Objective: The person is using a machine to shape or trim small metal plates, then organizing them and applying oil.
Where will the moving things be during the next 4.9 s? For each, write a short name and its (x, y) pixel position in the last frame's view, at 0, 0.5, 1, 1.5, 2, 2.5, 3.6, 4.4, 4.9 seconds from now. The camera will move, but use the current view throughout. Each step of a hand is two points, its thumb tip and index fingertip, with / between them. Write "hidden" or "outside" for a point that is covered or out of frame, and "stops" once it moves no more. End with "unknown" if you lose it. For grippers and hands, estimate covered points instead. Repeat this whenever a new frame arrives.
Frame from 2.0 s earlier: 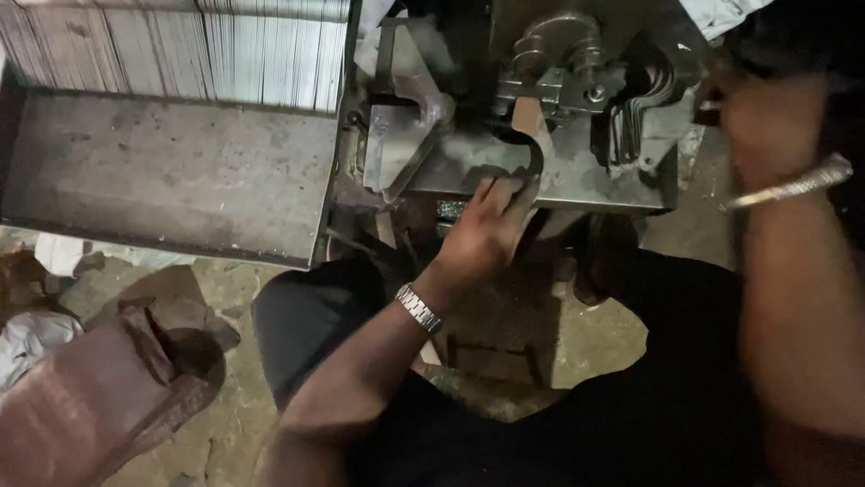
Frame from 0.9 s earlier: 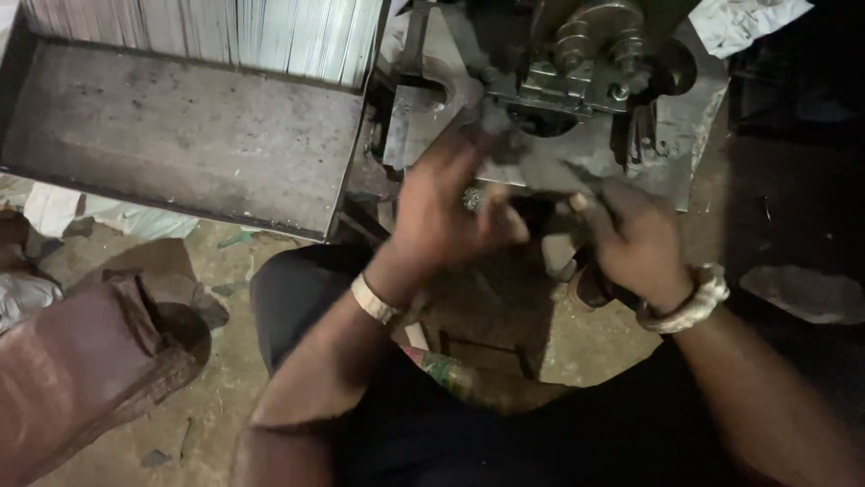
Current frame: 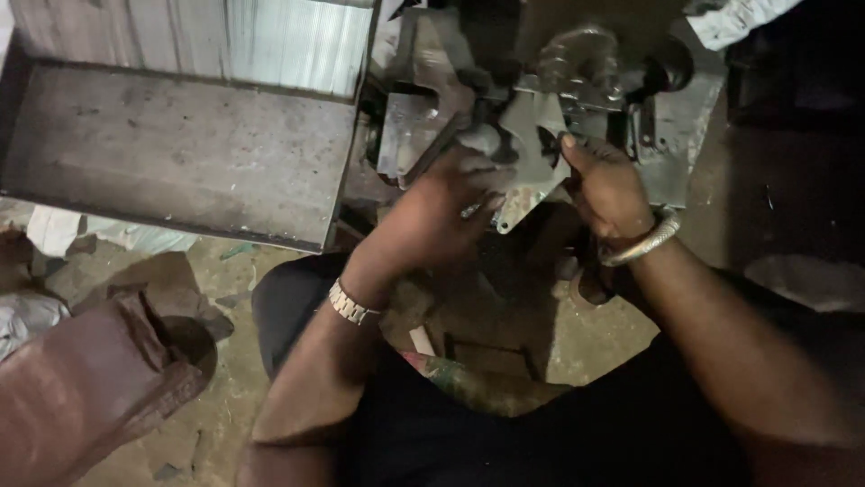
curved flat metal plate: (557, 162) (728, 128) (685, 101) (692, 99) (692, 99) (692, 99) hidden hidden hidden
curved flat metal plate: (520, 142) (565, 149) (555, 146) (548, 143) (558, 163) (553, 153) (690, 96) hidden hidden
rust-tinted curved metal plate: hidden (447, 101) (447, 101) (447, 101) (447, 101) (451, 80) (576, 186) (541, 208) (551, 153)
left hand: (493, 207)/(511, 172) (546, 212)/(553, 181) (531, 214)/(545, 176) (542, 218)/(547, 188) (434, 146)/(426, 108) (438, 144)/(439, 105) (556, 254)/(564, 214) (500, 210)/(476, 132) (438, 141)/(427, 108)
right hand: (571, 140)/(558, 163) (763, 113)/(766, 114) (722, 79)/(726, 71) (559, 209)/(547, 170) (567, 141)/(561, 164) (564, 129)/(557, 151) (720, 59)/(725, 58) (563, 229)/(556, 210) (564, 135)/(564, 157)

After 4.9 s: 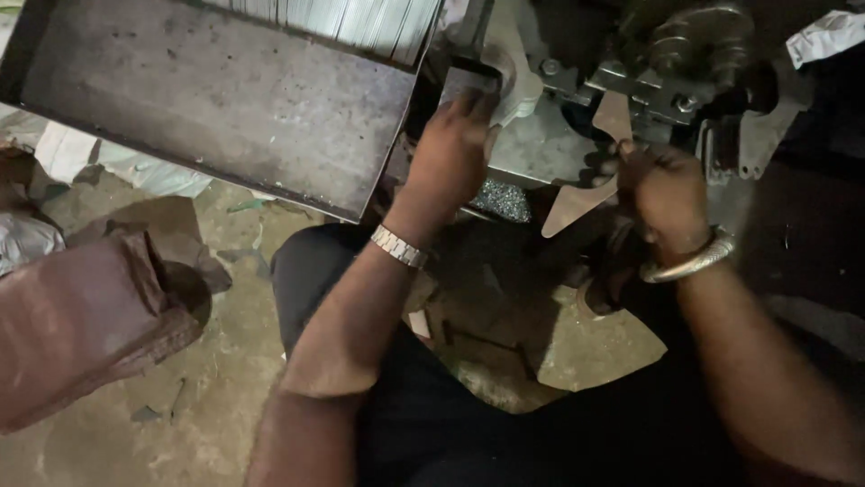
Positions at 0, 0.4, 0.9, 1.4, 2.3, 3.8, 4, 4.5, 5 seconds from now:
rust-tinted curved metal plate: (608, 165) (609, 169) (622, 164) (626, 207) (623, 172) (770, 133) stops
curved flat metal plate: (516, 81) (516, 81) (516, 81) (516, 81) (530, 89) (622, 167) (622, 162) (598, 213) (606, 169)
left hand: (499, 133)/(495, 97) (507, 136)/(494, 90) (582, 225)/(568, 228) (545, 163)/(536, 141) (514, 155)/(529, 111) (586, 228)/(603, 194) (588, 234)/(606, 203) (550, 183)/(551, 135) (489, 134)/(497, 102)
right hand: (626, 148)/(620, 171) (626, 143)/(617, 164) (648, 180)/(645, 146) (631, 193)/(623, 204) (631, 141)/(614, 164) (797, 106)/(798, 79) (795, 137)/(835, 103) (617, 239)/(608, 231) (626, 144)/(612, 169)

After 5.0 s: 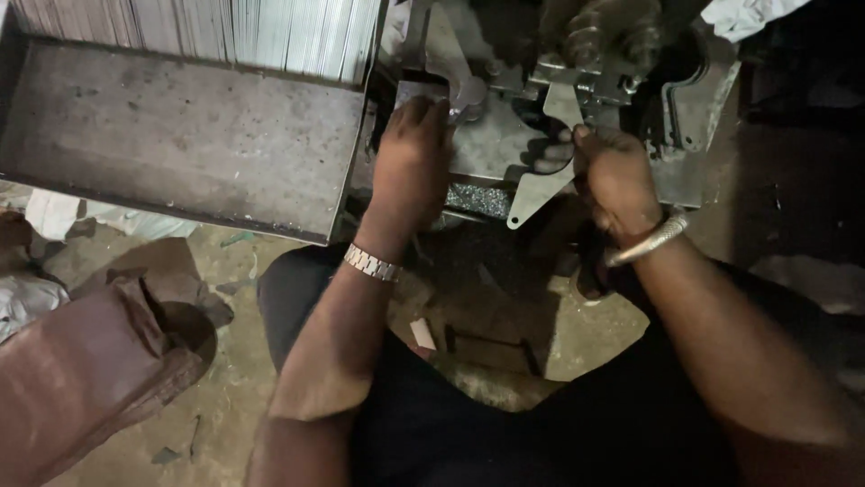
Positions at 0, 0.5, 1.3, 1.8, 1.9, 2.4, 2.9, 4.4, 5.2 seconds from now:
curved flat metal plate: (565, 156) (567, 157) (701, 98) (716, 93) (716, 93) (716, 93) (716, 93) hidden hidden
curved flat metal plate: (461, 88) (526, 137) (572, 145) (576, 144) (577, 143) (585, 181) (567, 159) (731, 91) (731, 91)
rusty curved metal plate: hidden (468, 95) (468, 95) (468, 95) (468, 95) (468, 95) (468, 95) (577, 146) (568, 163)
left hand: (445, 136)/(448, 104) (496, 184)/(520, 150) (550, 208)/(559, 174) (557, 212)/(567, 177) (557, 212)/(564, 183) (453, 147)/(451, 105) (443, 137)/(454, 107) (553, 212)/(567, 173) (443, 142)/(444, 108)
right hand: (583, 128)/(573, 154) (585, 136)/(568, 155) (743, 44)/(752, 39) (629, 181)/(620, 154) (587, 208)/(575, 158) (589, 159)/(576, 177) (578, 128)/(568, 151) (714, 116)/(712, 115) (580, 139)/(567, 162)

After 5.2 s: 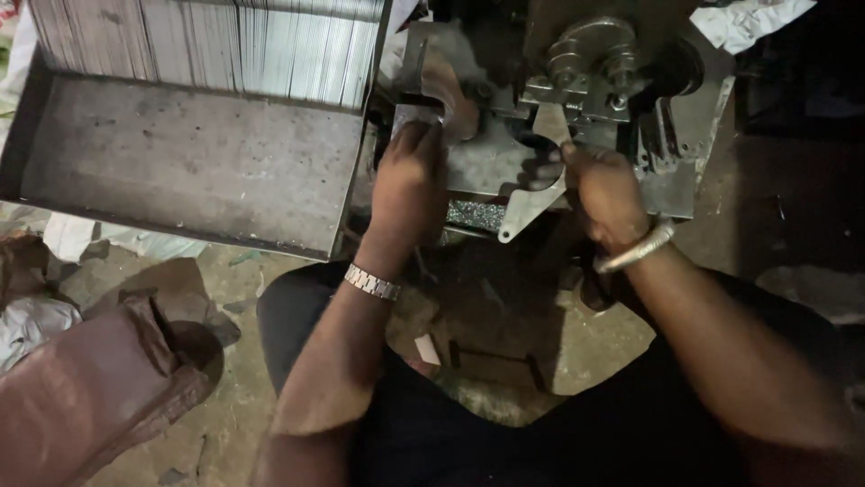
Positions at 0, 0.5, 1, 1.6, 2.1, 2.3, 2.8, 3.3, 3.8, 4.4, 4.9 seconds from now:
rusty curved metal plate: (557, 173) (556, 173) (712, 162) (702, 108) hidden hidden hidden hidden hidden hidden hidden
rusty curved metal plate: (457, 111) (481, 125) (561, 158) (559, 155) (557, 166) (560, 210) (553, 165) (562, 178) (712, 156) (719, 109) (719, 109)
curved flat metal plate: hidden hidden (454, 112) (454, 112) (454, 112) (454, 112) (454, 112) (482, 114) (570, 168) (564, 151) (573, 165)
left hand: (437, 157)/(437, 125) (467, 178)/(477, 151) (539, 217)/(545, 183) (541, 220)/(544, 187) (545, 230)/(549, 186) (502, 202)/(494, 159) (436, 157)/(437, 124) (468, 182)/(483, 150) (532, 241)/(557, 203) (523, 218)/(556, 188) (540, 237)/(563, 193)
right hand: (568, 150)/(557, 172) (575, 143)/(560, 164) (748, 148)/(750, 154) (732, 76)/(737, 81) (562, 228)/(552, 198) (569, 225)/(569, 224) (564, 140)/(556, 159) (581, 164)/(574, 183) (739, 149)/(732, 149) (816, 64)/(824, 68) (790, 54)/(768, 45)

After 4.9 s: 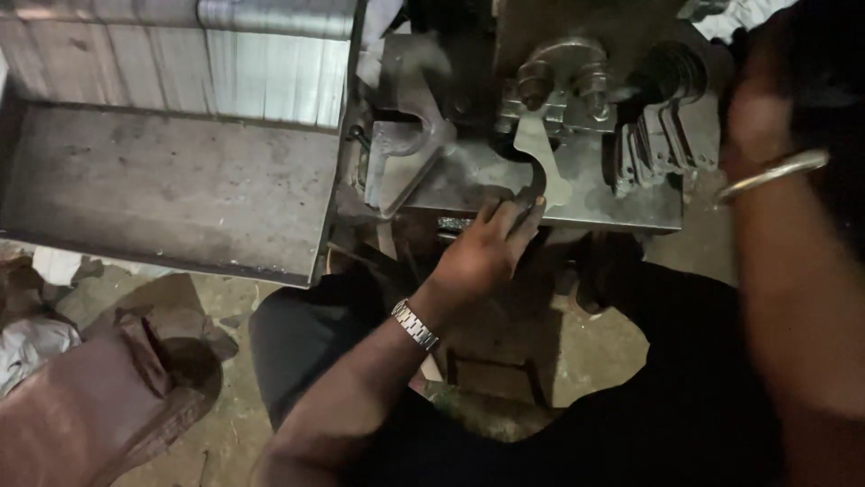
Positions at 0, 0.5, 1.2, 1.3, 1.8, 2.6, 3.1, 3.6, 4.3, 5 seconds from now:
curved flat metal plate: (549, 169) (540, 162) (522, 232) (535, 206) (537, 177) (676, 161) (659, 103) hidden hidden hidden
curved flat metal plate: (432, 129) (432, 129) (432, 129) (432, 129) (432, 129) (536, 161) (531, 164) (533, 149) (535, 173) (535, 174)
curved flat metal plate: hidden hidden hidden hidden hidden (420, 127) (420, 127) (420, 127) (420, 127) (461, 152)
left hand: (519, 244)/(540, 198) (511, 238)/(534, 198) (504, 233)/(503, 188) (455, 196)/(450, 154) (405, 168)/(407, 140) (517, 226)/(518, 190) (513, 233)/(522, 199) (518, 235)/(528, 193) (405, 168)/(404, 136) (437, 202)/(448, 167)
right hand: (775, 42)/(753, 32) (778, 84)/(782, 75) (547, 226)/(538, 207) (550, 207)/(543, 196) (543, 148)/(531, 171) (703, 146)/(704, 151) (705, 51)/(713, 49) (547, 214)/(531, 172) (540, 147)/(533, 170) (541, 143)/(533, 172)

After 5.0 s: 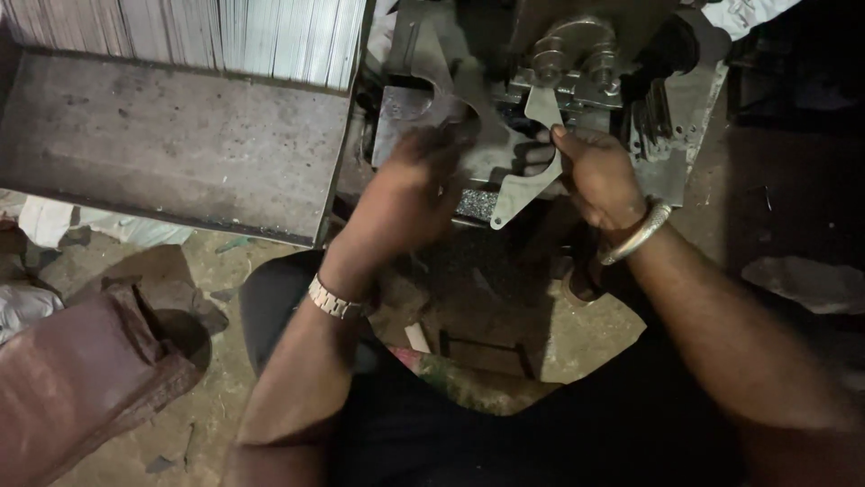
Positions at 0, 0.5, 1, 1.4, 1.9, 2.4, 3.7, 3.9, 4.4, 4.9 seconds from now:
curved flat metal plate: (549, 158) (603, 182) (681, 111) hidden hidden hidden hidden hidden hidden hidden
curved flat metal plate: (484, 129) (548, 147) (549, 147) (548, 145) (546, 217) (538, 159) (686, 110) hidden hidden hidden
curved flat metal plate: hidden (439, 103) (439, 103) (439, 103) (439, 103) (439, 103) (548, 145) (548, 147) (542, 158) (542, 155)
left hand: (456, 178)/(471, 143) (513, 209)/(533, 171) (520, 217)/(540, 175) (528, 212)/(539, 172) (503, 205)/(502, 161) (409, 158)/(416, 116) (522, 212)/(536, 169) (523, 213)/(539, 181) (522, 216)/(532, 167) (417, 143)/(414, 112)
right hand: (559, 127)/(548, 156) (634, 170)/(627, 168) (740, 65)/(752, 69) (694, 103)/(702, 84) (558, 219)/(552, 202) (550, 136)/(534, 150) (753, 61)/(758, 72) (744, 64)/(749, 64) (553, 213)/(540, 182) (552, 126)/(542, 142)

